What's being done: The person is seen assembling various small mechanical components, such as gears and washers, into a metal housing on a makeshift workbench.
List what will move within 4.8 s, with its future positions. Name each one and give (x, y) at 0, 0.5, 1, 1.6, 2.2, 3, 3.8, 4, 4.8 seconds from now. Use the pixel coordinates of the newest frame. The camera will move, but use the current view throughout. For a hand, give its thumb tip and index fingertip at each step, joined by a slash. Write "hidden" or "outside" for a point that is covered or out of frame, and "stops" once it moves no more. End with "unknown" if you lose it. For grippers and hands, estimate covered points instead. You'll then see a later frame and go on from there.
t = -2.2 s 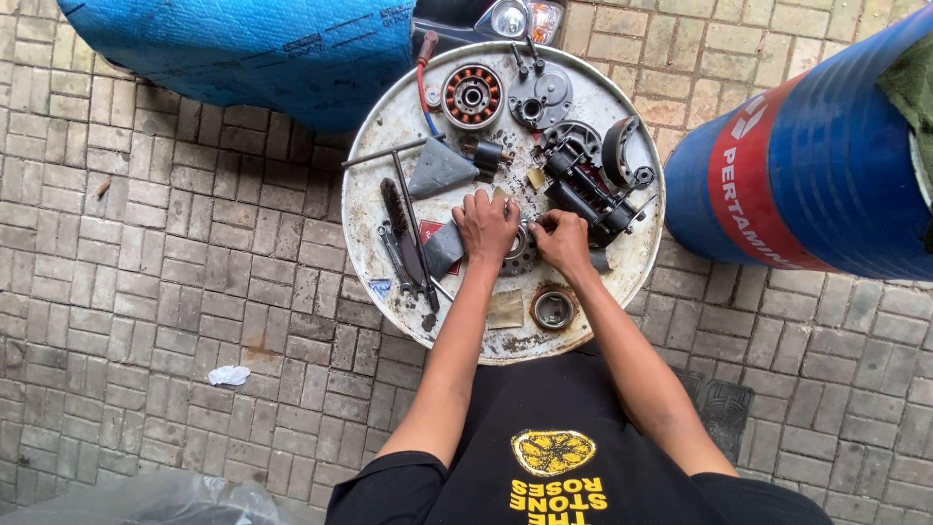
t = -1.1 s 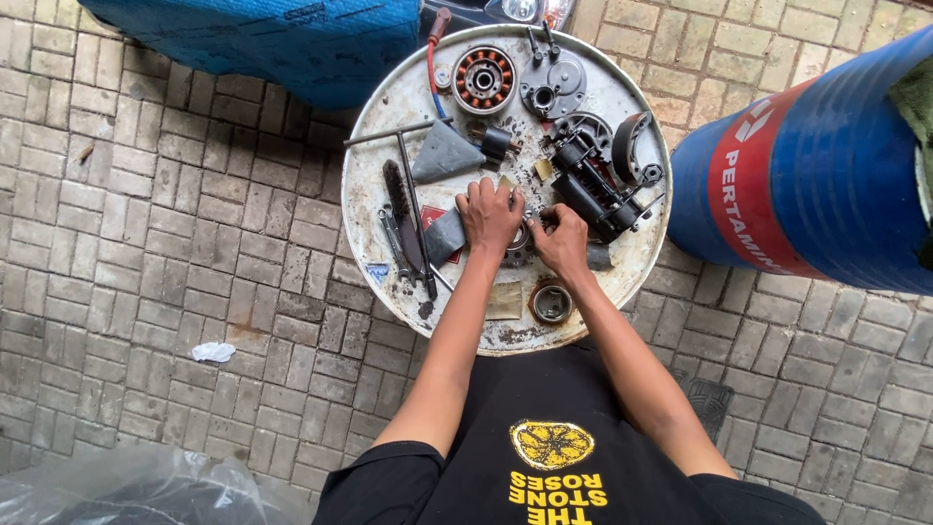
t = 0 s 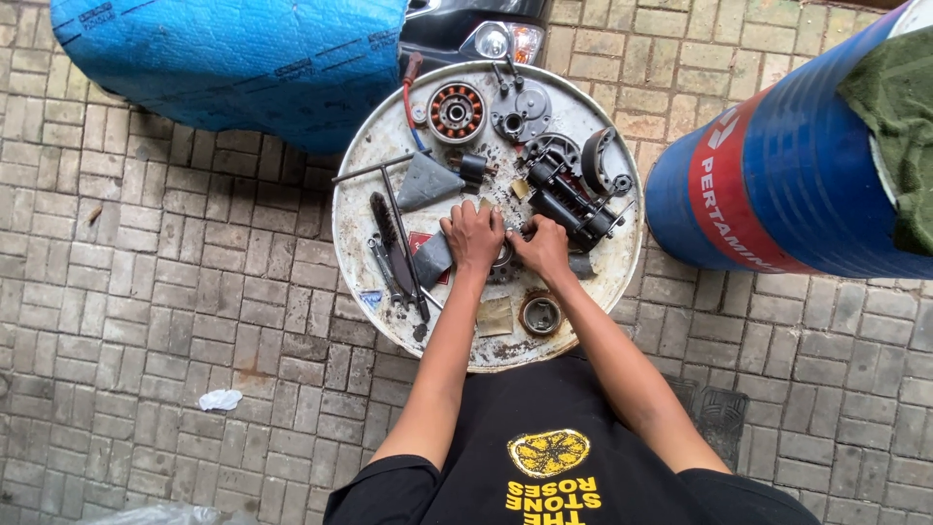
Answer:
small dark piece of sandpaper: (526, 229) (521, 230) (520, 230) (539, 253) (539, 240) (537, 234) (531, 243) (526, 236) (526, 244)
right hand: (511, 236)/(524, 235) (508, 237)/(520, 233) (507, 240)/(512, 240) (523, 258)/(527, 255) (525, 243)/(529, 242) (522, 235)/(525, 236) (520, 247)/(526, 248) (517, 240)/(524, 241) (519, 248)/(517, 243)

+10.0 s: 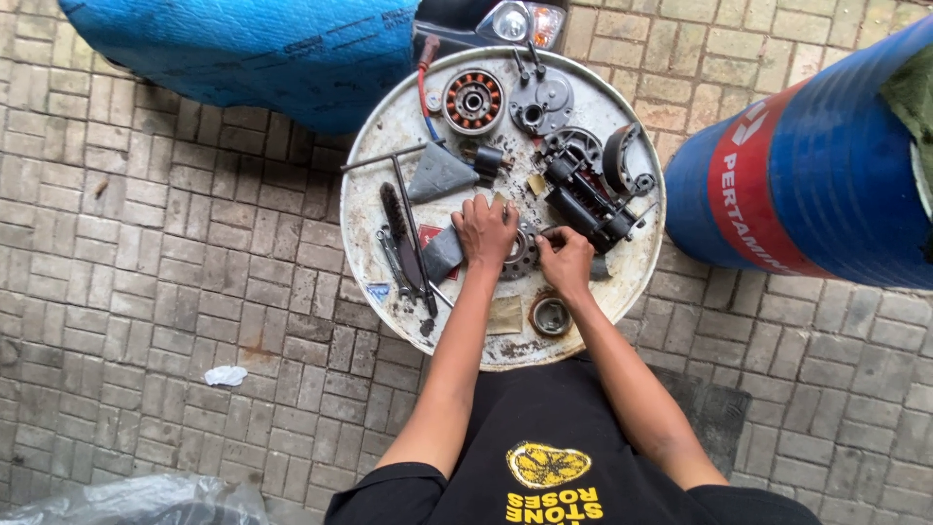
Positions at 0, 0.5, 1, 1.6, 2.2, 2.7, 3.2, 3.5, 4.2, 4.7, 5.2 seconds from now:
left hand: (511, 201)/(500, 213) (507, 199)/(498, 212) (516, 203)/(502, 213) (527, 205)/(506, 208) stops

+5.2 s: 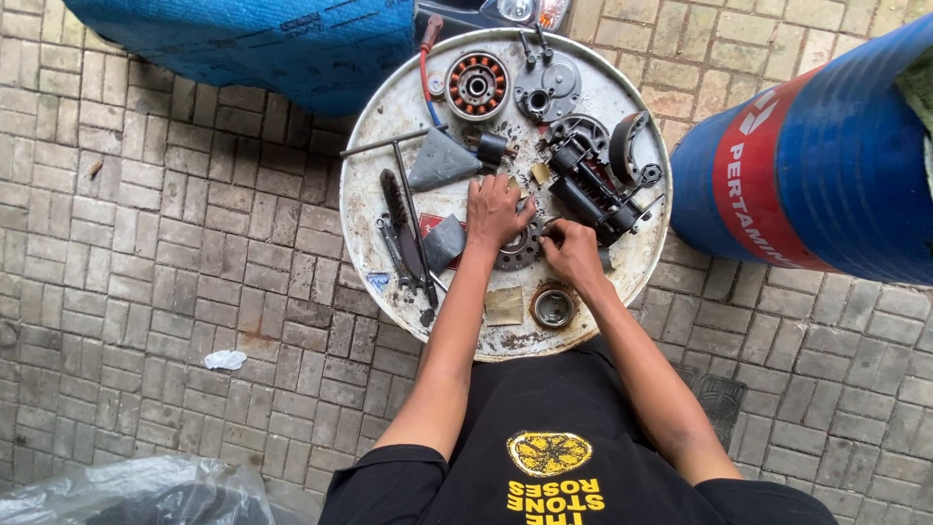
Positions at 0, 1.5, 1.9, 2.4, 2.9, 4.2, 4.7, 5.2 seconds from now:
small dark piece of sandpaper: (554, 235) (552, 227) (552, 227) (544, 229) (549, 228) (547, 221) stops
right hand: (542, 242)/(542, 237) (546, 234)/(549, 233) (545, 233)/(550, 234) (534, 239)/(540, 240) (535, 235)/(544, 238) (532, 224)/(540, 225) (532, 218)/(538, 214) (532, 218)/(538, 216)

